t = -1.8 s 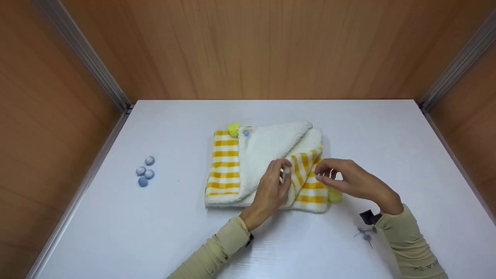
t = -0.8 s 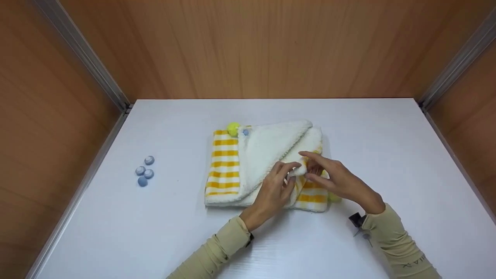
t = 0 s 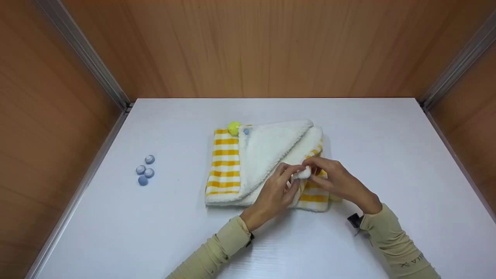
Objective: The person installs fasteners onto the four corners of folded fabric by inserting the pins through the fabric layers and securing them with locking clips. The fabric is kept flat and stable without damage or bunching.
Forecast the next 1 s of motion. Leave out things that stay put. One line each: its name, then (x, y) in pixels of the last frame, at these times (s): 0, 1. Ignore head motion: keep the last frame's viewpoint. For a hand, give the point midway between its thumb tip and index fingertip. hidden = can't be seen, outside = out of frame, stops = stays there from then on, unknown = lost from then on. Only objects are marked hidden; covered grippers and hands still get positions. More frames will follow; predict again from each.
left hand: (298, 174) (233, 138)

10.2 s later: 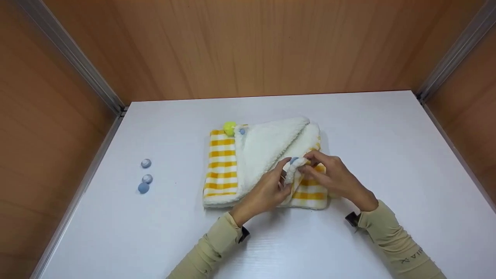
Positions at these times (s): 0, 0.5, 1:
round blue locking clip: (294, 160) (291, 150) (281, 137)
left hand: (287, 172) (279, 166) (271, 163)
right hand: (298, 169) (295, 159) (285, 144)

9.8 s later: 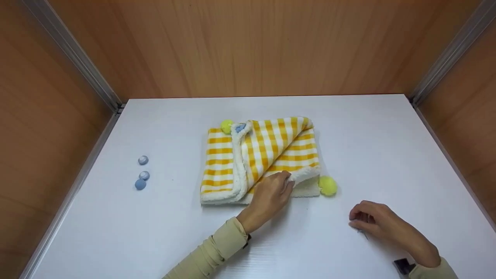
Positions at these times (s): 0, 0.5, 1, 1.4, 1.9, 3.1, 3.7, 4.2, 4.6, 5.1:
gray fastener pin: (353, 220) (353, 217) (346, 196) (333, 187) (321, 180) hidden hidden hidden hidden hidden
left hand: (289, 180) (288, 180) (287, 173) (286, 173) (285, 172) (284, 171) (289, 173) stops
right hand: (348, 223) (347, 217) (336, 200) (326, 192) (313, 185) (301, 184) (300, 177) (298, 172) (299, 177) (300, 178)

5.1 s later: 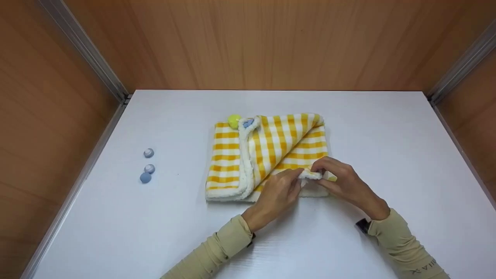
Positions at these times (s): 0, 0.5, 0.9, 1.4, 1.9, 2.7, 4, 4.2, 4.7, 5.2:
round blue locking clip: (149, 153) (149, 153) (149, 153) (149, 153) (149, 153) hidden hidden (151, 149) (156, 146) (162, 143)
left hand: (299, 175) (299, 178) (295, 173) (262, 146) (222, 129) (167, 132) (149, 154) (149, 154) (153, 153) (159, 143)

